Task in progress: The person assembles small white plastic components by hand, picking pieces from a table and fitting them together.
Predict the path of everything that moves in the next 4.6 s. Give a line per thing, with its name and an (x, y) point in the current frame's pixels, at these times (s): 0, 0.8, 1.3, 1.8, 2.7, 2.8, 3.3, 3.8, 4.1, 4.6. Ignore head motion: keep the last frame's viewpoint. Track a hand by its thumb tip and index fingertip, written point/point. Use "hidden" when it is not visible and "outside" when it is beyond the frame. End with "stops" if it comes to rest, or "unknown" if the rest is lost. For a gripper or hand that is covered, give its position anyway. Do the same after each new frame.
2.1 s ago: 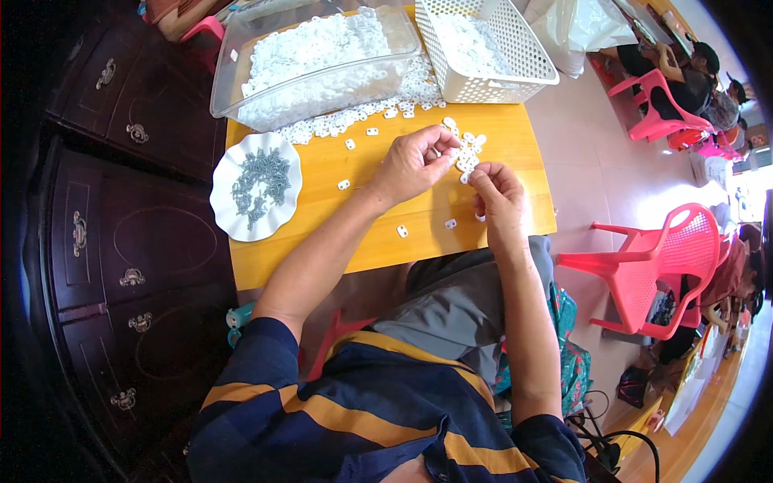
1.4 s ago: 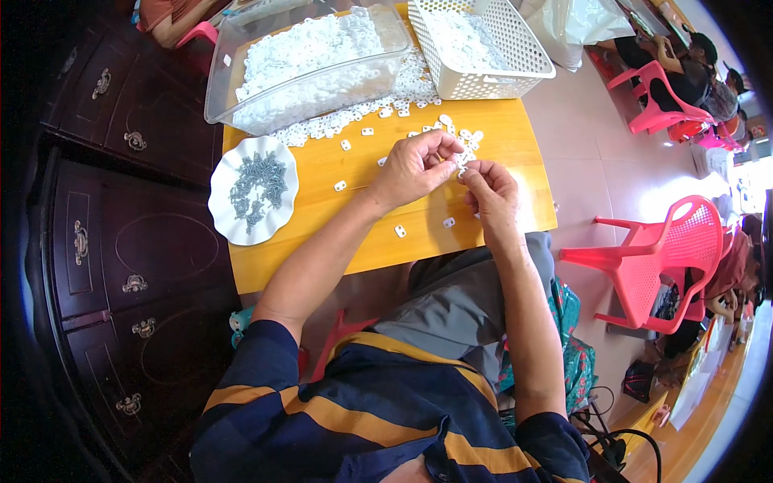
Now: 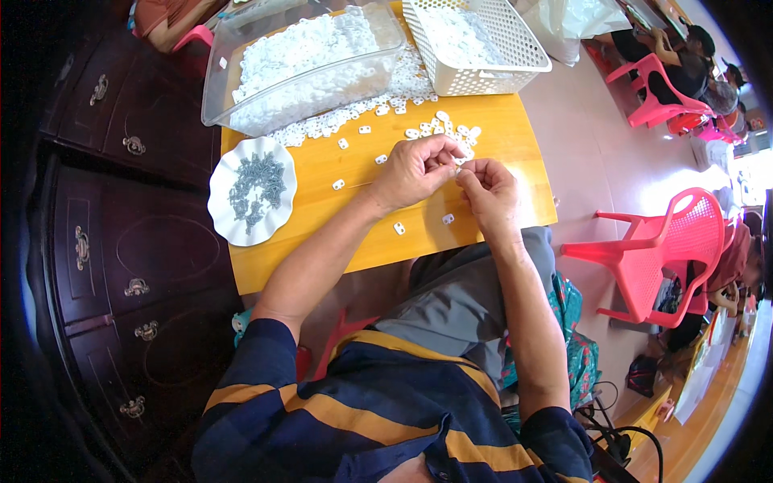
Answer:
small white plastic piece with metal spring: (460, 168) (454, 173) (456, 169) (495, 177) (505, 186) (504, 187) (488, 191) (479, 192) stops
small white oval plastic piece: hidden hidden hidden (460, 169) (459, 172) (458, 173) (464, 184) stops
left hand: (453, 170)/(459, 157) (451, 174)/(459, 163) (449, 175)/(458, 164) (446, 174)/(451, 160) (459, 175)/(458, 169) (459, 174)/(457, 169) (461, 173)/(469, 172) (464, 181)/(475, 178) (461, 181)/(473, 177) (459, 181)/(469, 180)
right hand: (462, 173)/(463, 173) (458, 179)/(458, 181) (459, 177)/(459, 180) (502, 177)/(498, 174) (515, 187)/(511, 182) (514, 187)/(509, 182) (496, 190)/(493, 187) (483, 195)/(481, 195) stops

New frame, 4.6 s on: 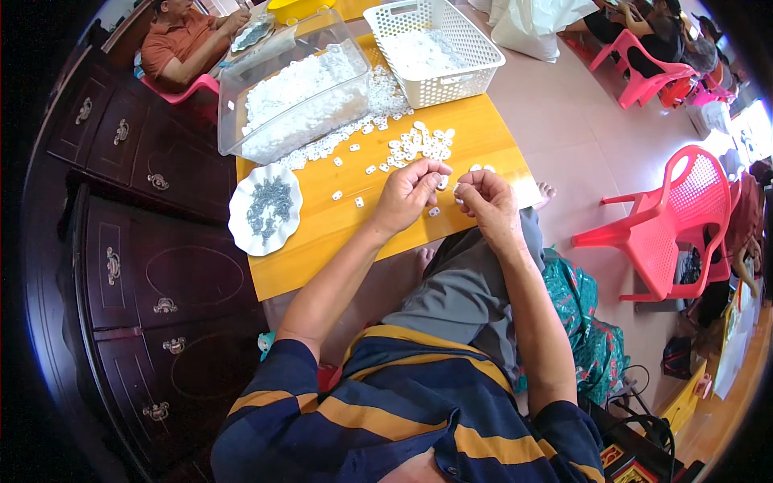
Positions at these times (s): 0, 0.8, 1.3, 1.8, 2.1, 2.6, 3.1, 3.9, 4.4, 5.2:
small white plastic piece with metal spring: (457, 187) (455, 189) (455, 189) (455, 190) (464, 182) (468, 180) (561, 192) (561, 234) (565, 241) (568, 244)
small white oval plastic piece: (442, 182) (444, 185) (445, 184) (428, 186) hidden hidden hidden (422, 189) stops
left hand: (438, 176)/(447, 175) (441, 179)/(452, 178) (442, 179)/(451, 178) (427, 181)/(429, 176) (439, 187)/(439, 183) (448, 185)/(442, 181) (462, 200)/(459, 197) (429, 229)/(436, 222) (428, 223)/(437, 214) (425, 219)/(432, 207)
right hand: (461, 187)/(460, 188) (461, 189)/(459, 190) (460, 190)/(459, 191) (461, 189)/(460, 190) (469, 180)/(468, 180) (474, 179)/(472, 178) (567, 194)/(566, 191) (564, 233)/(563, 230) (569, 242)/(566, 237) (573, 246)/(572, 243)

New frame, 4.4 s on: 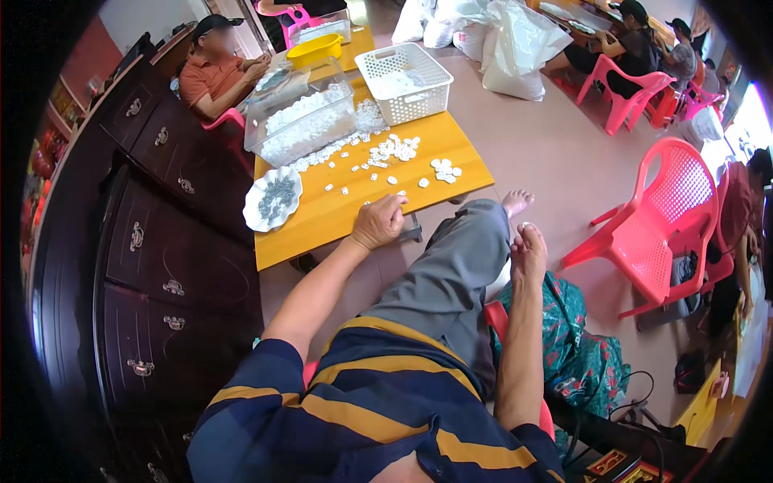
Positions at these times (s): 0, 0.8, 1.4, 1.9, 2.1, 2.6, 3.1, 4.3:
left hand: (398, 210)/(404, 202) (396, 208)/(402, 198) (394, 208)/(397, 206) (396, 204)/(400, 197) (395, 203)/(398, 201) (389, 268)/(389, 269) (401, 279)/(401, 279) (375, 269)/(381, 264)
right hand: (529, 226)/(527, 223) (533, 228)/(533, 227) (528, 230)/(526, 229) (522, 231)/(519, 230) (523, 231)/(521, 230) (522, 224)/(521, 224) (524, 219)/(522, 219) (518, 212)/(517, 212)

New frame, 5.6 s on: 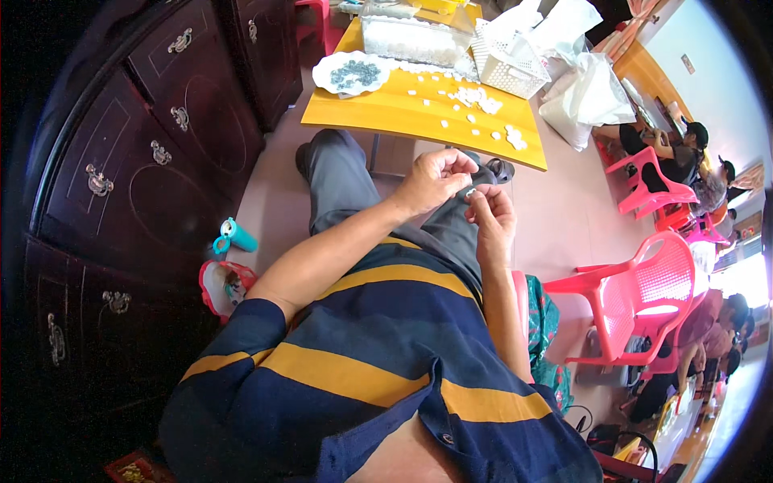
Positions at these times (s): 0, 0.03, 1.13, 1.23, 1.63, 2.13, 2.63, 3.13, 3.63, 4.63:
left hand: (470, 179)/(475, 172) (469, 179)/(474, 171) (467, 185)/(471, 174) (467, 186)/(472, 175) (464, 185)/(470, 173) (464, 187)/(469, 178) (459, 189)/(463, 182) (459, 192)/(463, 183) (459, 192)/(464, 185) (435, 164)/(433, 171)

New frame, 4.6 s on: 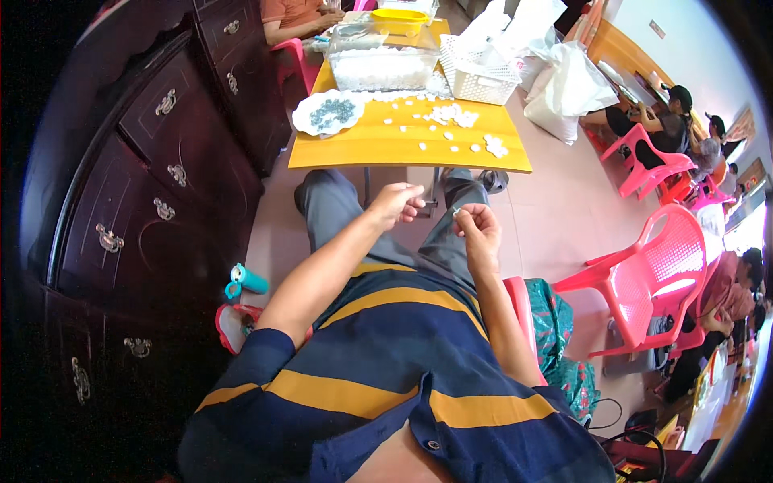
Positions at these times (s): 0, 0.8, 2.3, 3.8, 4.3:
small white plastic piece with metal spring: (457, 213) (472, 198) (488, 143) stops
left hand: (420, 186)/(421, 192) (400, 155)/(396, 162) (382, 165)/(381, 175) (438, 148)/(436, 145) (444, 142)/(440, 138)
right hand: (461, 211)/(462, 211) (476, 197)/(476, 196) (491, 142)/(491, 143) stops

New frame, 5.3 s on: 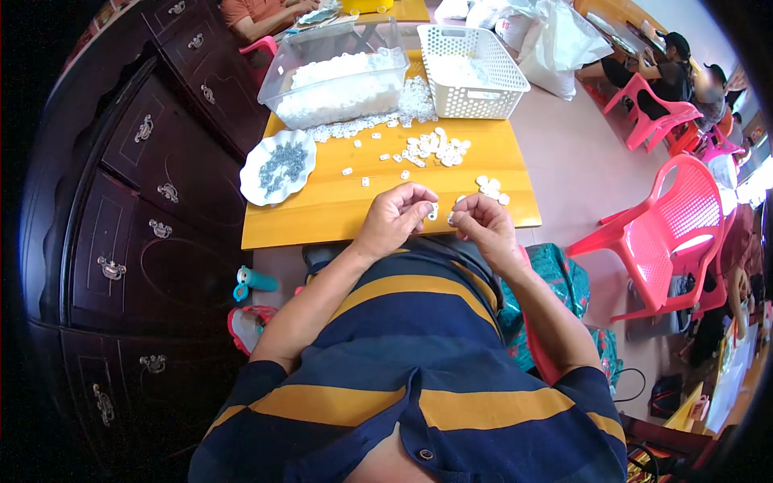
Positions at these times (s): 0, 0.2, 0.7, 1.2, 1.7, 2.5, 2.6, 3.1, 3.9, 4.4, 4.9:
small white plastic piece with metal spring: (452, 217) (450, 220) (448, 222) (447, 225) (447, 225) (442, 227) (441, 226) (434, 233) (443, 217) (447, 209) (447, 208)
small white oval plastic piece: (432, 211) (435, 215) (436, 221) (437, 224) (436, 225) (435, 227) (436, 228) (430, 235) (439, 219) (443, 213) (441, 212)
left hand: (429, 204)/(435, 203) (432, 208)/(436, 208) (436, 212)/(440, 212) (438, 215)/(442, 214) (437, 214)/(441, 214) (436, 216)/(437, 214) (436, 216)/(437, 212) (438, 222)/(438, 211) (449, 225)/(445, 204) (451, 218)/(448, 204) (452, 216)/(446, 205)
right hand: (456, 215)/(456, 213) (453, 217)/(453, 215) (451, 220)/(451, 217) (452, 222)/(452, 220) (452, 222)/(453, 220) (445, 224)/(446, 224) (445, 225)/(446, 224) (440, 230)/(438, 230) (446, 210)/(442, 216) (451, 209)/(449, 211) (459, 201)/(449, 207)

